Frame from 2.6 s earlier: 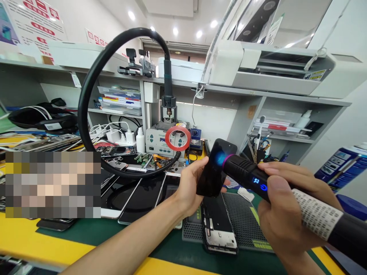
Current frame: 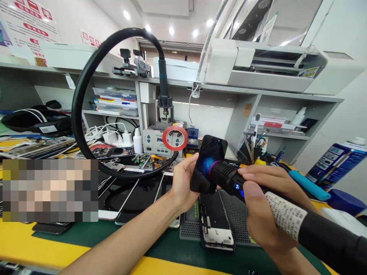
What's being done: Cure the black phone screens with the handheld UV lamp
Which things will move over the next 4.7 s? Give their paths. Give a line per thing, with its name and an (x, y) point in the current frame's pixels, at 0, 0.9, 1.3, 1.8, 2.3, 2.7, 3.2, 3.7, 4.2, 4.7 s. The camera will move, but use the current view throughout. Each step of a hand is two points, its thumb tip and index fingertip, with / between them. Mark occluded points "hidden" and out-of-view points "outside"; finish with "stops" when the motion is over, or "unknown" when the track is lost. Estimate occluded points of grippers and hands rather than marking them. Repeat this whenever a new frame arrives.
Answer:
black handheld UV lamp: (268, 206) (270, 201) (272, 200) (281, 196) (290, 193) (291, 184) (298, 166) (303, 168) (288, 168) (257, 182)
black phone screen panel: (208, 165) (211, 166) (211, 166) (212, 167) (206, 166) (208, 158) (209, 159) (218, 161) (202, 170) (199, 177)
left hand: (198, 154)/(211, 163) (201, 155)/(218, 165) (202, 156)/(221, 167) (202, 157)/(222, 168) (198, 154)/(217, 162) (211, 154)/(211, 159) (210, 170)/(199, 149) (216, 174)/(210, 148) (214, 164)/(204, 167) (214, 173)/(206, 170)
right hand: (244, 181)/(246, 181) (255, 180)/(251, 177) (249, 176)/(250, 176) unknown

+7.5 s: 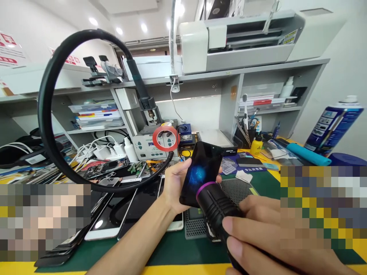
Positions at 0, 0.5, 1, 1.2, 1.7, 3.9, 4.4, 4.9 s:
black handheld UV lamp: hidden hidden hidden (304, 221) (301, 137) hidden (255, 237) (239, 245)
black phone screen panel: (201, 174) (204, 176) (204, 177) (206, 178) (207, 177) (207, 177) (198, 170) (196, 168)
left hand: (190, 159)/(218, 165) (194, 164)/(216, 165) (194, 166)/(217, 167) (195, 164)/(215, 167) (197, 159)/(220, 164) (197, 169)/(215, 166) (183, 160)/(197, 157) (182, 160)/(200, 158)

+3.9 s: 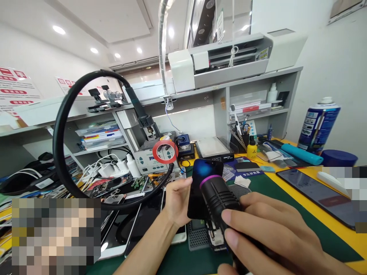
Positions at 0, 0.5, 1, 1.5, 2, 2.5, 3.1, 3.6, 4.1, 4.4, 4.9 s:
black handheld UV lamp: hidden (235, 236) (223, 245) (235, 246) (238, 242) (239, 242) (230, 262) (228, 268) (219, 265) (214, 265) outside
black phone screen panel: (202, 187) (194, 181) (192, 179) (190, 177) (190, 177) (190, 177) (187, 173) (184, 172) (185, 171) (186, 171) (182, 169)
left hand: (193, 180)/(209, 176) (180, 172)/(193, 168) (179, 173)/(195, 170) (176, 171)/(190, 164) (176, 170)/(185, 165) (176, 170)/(187, 166) (173, 165)/(190, 157) (170, 163)/(191, 156) (172, 163)/(193, 156) (172, 163)/(192, 153) (169, 161)/(188, 152)

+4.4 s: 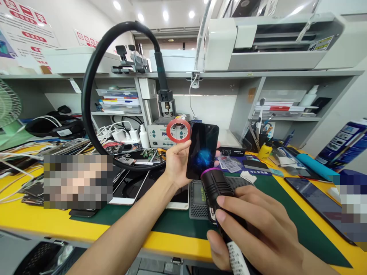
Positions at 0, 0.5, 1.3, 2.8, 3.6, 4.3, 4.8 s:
black handheld UV lamp: (229, 229) (220, 236) (219, 238) (215, 237) (238, 216) (313, 172) (268, 155)
black phone screen panel: (202, 151) (199, 148) (200, 149) (204, 151) (208, 161) (213, 154) (221, 197)
left hand: (192, 140)/(212, 135) (189, 138)/(208, 134) (189, 137)/(211, 136) (193, 140)/(216, 140) (199, 153)/(222, 153) (220, 158)/(211, 151) (242, 181)/(220, 165)
right hand: (218, 223)/(218, 217) (209, 232)/(210, 227) (208, 239)/(208, 234) (201, 246)/(204, 233) (222, 217)/(228, 214) (283, 146)/(280, 155) (254, 143)/(254, 148)

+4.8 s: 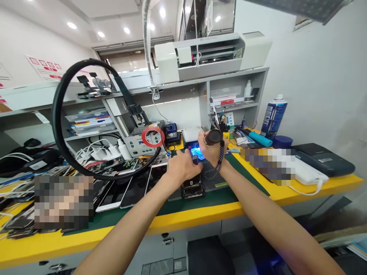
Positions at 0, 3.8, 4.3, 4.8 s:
black phone with Apple logo: hidden outside outside (95, 174)
left hand: (202, 163)/(188, 155) outside outside (68, 184)/(110, 171)

